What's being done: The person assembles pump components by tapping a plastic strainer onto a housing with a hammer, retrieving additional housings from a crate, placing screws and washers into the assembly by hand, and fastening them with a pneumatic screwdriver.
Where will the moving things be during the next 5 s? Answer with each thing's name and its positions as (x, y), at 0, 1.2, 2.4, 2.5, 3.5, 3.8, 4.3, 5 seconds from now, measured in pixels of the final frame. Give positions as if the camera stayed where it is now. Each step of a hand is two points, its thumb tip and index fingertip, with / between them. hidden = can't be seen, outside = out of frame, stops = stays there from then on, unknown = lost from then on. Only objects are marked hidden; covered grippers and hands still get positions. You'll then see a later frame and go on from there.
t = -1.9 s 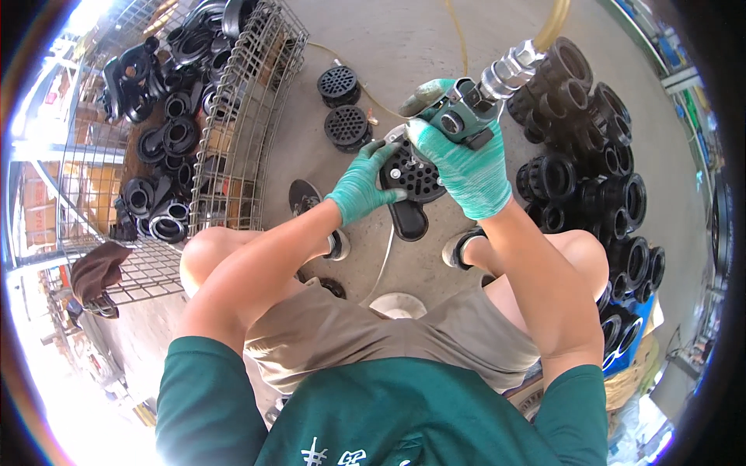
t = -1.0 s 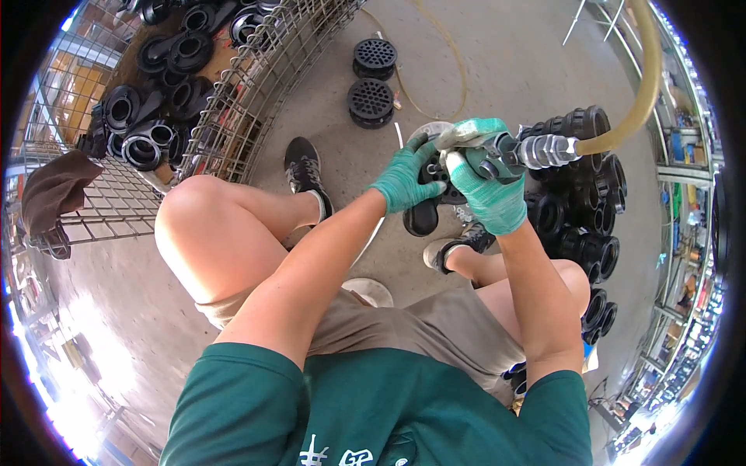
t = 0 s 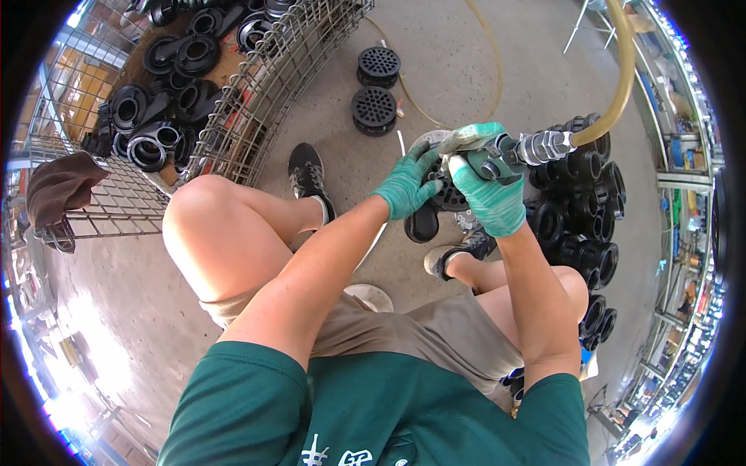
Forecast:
pneumatic screwdriver: (495, 157) (491, 156) (472, 173) (458, 201) hidden hidden hidden (459, 214)
black pump housing with screwed-on strainer: (441, 190) (442, 192) (448, 176) (462, 179) (450, 176) (451, 175) (463, 184) (578, 215)
left hand: (440, 188)/(439, 149) (434, 180)/(435, 160) (415, 182)/(414, 162) (424, 189)/(426, 164) (413, 174)/(415, 155) (422, 169)/(423, 136) (439, 189)/(469, 127) (507, 107)/(503, 69)
right hand: (455, 160)/(462, 139) (452, 162)/(460, 140) (458, 183)/(469, 176) (461, 189)/(458, 185) (475, 166)/(468, 168) (470, 165)/(463, 171) (458, 168)/(451, 171) (556, 212)/(564, 211)

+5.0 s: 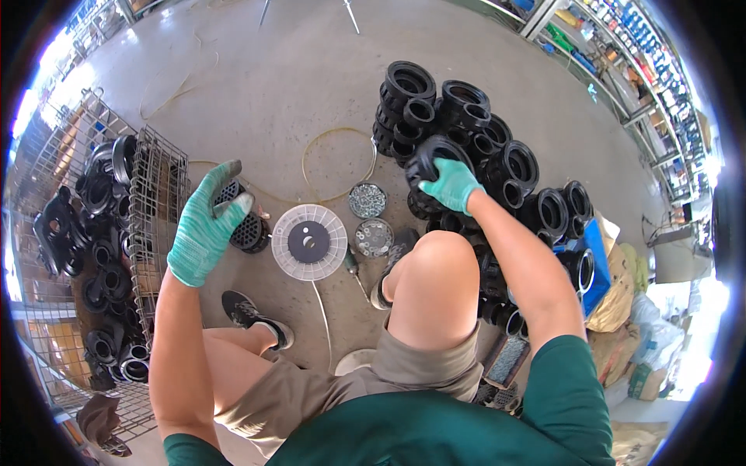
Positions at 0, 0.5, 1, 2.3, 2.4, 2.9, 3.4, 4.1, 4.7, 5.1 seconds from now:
black pump housing with screwed-on strainer: (438, 169) (458, 183) (452, 180) hidden hidden hidden (451, 181) stops
black perforated plastic strainer: (246, 231) (246, 231) (246, 231) (246, 231) (246, 231) (246, 231) (240, 237) (224, 224) (269, 254) (304, 295)
black perforated plastic strainer: hidden hidden hidden hidden hidden hidden hidden (237, 237) (310, 244) (340, 283)
left hand: (252, 199)/(241, 165) (253, 218)/(246, 183) (250, 224)/(244, 188) (244, 229)/(243, 215) (256, 242)/(254, 227) (272, 258)/(267, 245) (255, 222)/(226, 220) (232, 219)/(206, 200) (289, 313)/(245, 203) (306, 337)/(305, 244)
right hand: (423, 184)/(435, 172) (442, 195)/(454, 188) (438, 192)/(455, 174) (319, 270)/(307, 253) (321, 269)/(309, 252) (349, 264)/(338, 244) (350, 274)/(348, 259) (339, 250)/(335, 227) (291, 252)/(281, 213) (311, 257)/(288, 255)

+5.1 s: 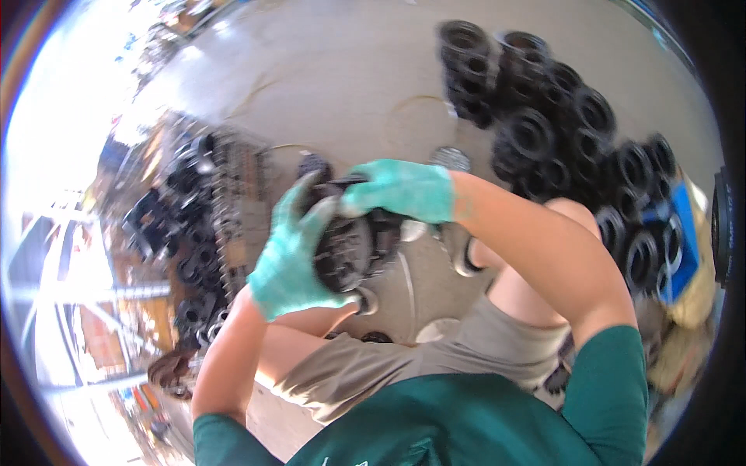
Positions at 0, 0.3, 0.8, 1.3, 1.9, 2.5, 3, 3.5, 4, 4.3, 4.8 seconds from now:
black perforated plastic strainer: (344, 247) (349, 252) (313, 228) (292, 231) (303, 234) (299, 225) (297, 220) (291, 222) (284, 220) (280, 218) (278, 207)
black perforated plastic strainer: (382, 236) (337, 242) hidden hidden hidden (326, 216) (358, 188) (361, 179) (353, 181) (349, 181) (351, 175)
wooden-handled hammer: hidden hidden (556, 333) (514, 322) (520, 324) (529, 311) (555, 266) (304, 189) (316, 208) (283, 190) (310, 215)
left hand: (356, 292)/(337, 197) (355, 298)/(321, 206) (313, 264)/(283, 201) (298, 264)/(266, 212) (306, 263)/(275, 211) (316, 260)/(287, 211) (315, 252)/(286, 206) (313, 253)/(287, 209) (307, 247)/(277, 207) (306, 240)/(273, 204) (304, 229)/(269, 199)
right hand: (347, 210)/(334, 212) (331, 219)/(341, 223) (575, 304)/(569, 292) (501, 353)/(499, 348) (520, 334)/(512, 334) (523, 327)/(527, 326) (549, 301)/(530, 286) (314, 209)/(323, 200) (314, 203)/(327, 201) (295, 207)/(307, 198) (311, 214)/(320, 205)

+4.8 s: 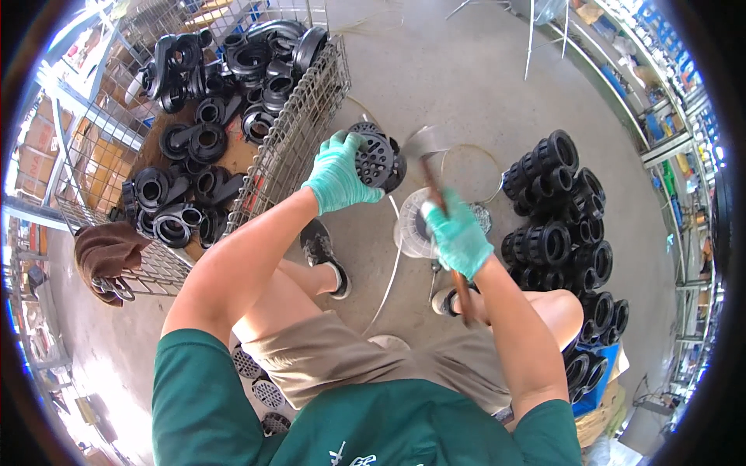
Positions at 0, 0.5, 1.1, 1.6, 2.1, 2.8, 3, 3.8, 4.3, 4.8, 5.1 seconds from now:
black perforated plastic strainer: (374, 158) (348, 124) (380, 138) (390, 161) (408, 127) (399, 112) (394, 114) (397, 120) (400, 129) (411, 163) (423, 171)
black perforated plastic strainer: (396, 169) (340, 182) stops
wooden-handled hammer: (439, 200) (508, 181) (577, 350) hidden hidden hidden hidden hidden hidden hidden hidden
small metal screw: hidden hidden hidden hidden hidden hidden hidden hidden (457, 206) (487, 196) (487, 192)
left hand: (374, 194)/(361, 142) (370, 142)/(343, 106) (396, 165)/(377, 116) (407, 186)/(389, 136) (433, 150)/(400, 106) (426, 144)/(376, 90) (421, 131)/(379, 98) (424, 136)/(382, 106) (426, 131)/(388, 111) (426, 143)/(417, 140) (425, 142)/(442, 163)
right hand: (434, 198)/(437, 195) (498, 204)/(496, 194) (564, 362)/(567, 355) (465, 390)/(465, 387) (569, 306)/(568, 291) (415, 212)/(417, 206) (416, 211)/(416, 206) (415, 207)/(418, 203) (465, 201)/(458, 196) (498, 194)/(480, 186) (499, 195)/(487, 182)

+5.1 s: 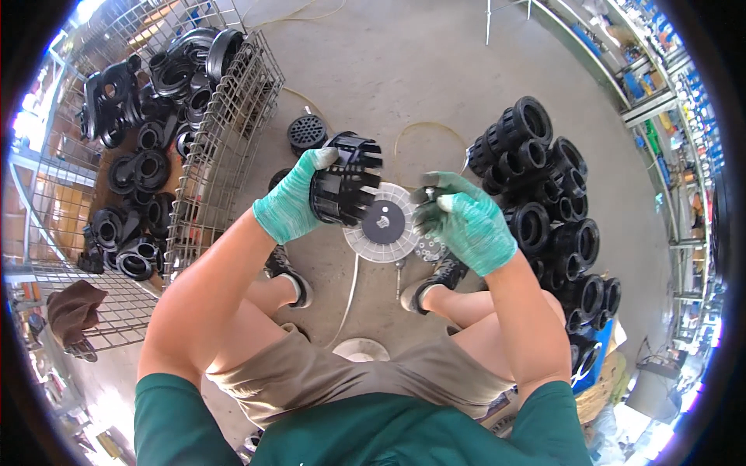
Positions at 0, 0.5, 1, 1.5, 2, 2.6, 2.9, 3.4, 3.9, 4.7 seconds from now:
black perforated plastic strainer: (345, 178) (389, 226) (356, 231) (384, 260) (396, 229) (400, 218) (387, 213) (389, 210) (392, 206) (522, 177)
black plastic pump housing: hidden hidden hidden hidden hidden (110, 128) (110, 128) (99, 133) (117, 162) (398, 221)
left hand: (338, 145)/(373, 162) (388, 187)/(405, 206) (337, 228)/(351, 198) (358, 249)/(381, 218) (290, 101)/(290, 84) (105, 113)/(89, 111) (106, 95)/(85, 93) (113, 143)/(97, 131) (117, 156)/(112, 157) (368, 253)/(382, 249)
right hand: (445, 193)/(428, 180) (415, 224)/(420, 223) (438, 254)/(433, 250) (412, 244)/(404, 229) (414, 218)/(412, 207) (417, 211)/(420, 192) (400, 207)/(404, 190) (401, 205)/(406, 192) (409, 199)/(414, 181) (555, 167)/(554, 162)

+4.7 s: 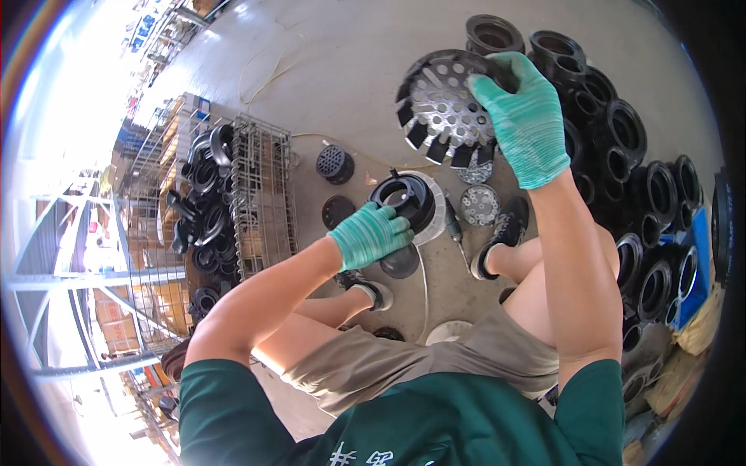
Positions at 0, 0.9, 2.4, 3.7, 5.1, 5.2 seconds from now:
black perforated plastic strainer: (452, 110) (441, 135) (407, 156) (400, 215) (407, 210) (407, 210)
black plastic pump housing: (404, 205) (395, 210) (409, 213) (398, 244) stops
left hand: (391, 243)/(404, 235) (399, 225)/(362, 203) (415, 242)/(377, 209) (402, 251)/(370, 199) (410, 251)/(371, 200) (409, 251)/(370, 200)
right hand: (475, 77)/(481, 71) (454, 105)/(463, 98) (412, 158)/(420, 132) (422, 206)/(426, 184) (435, 213)/(441, 205) (435, 213)/(441, 205)

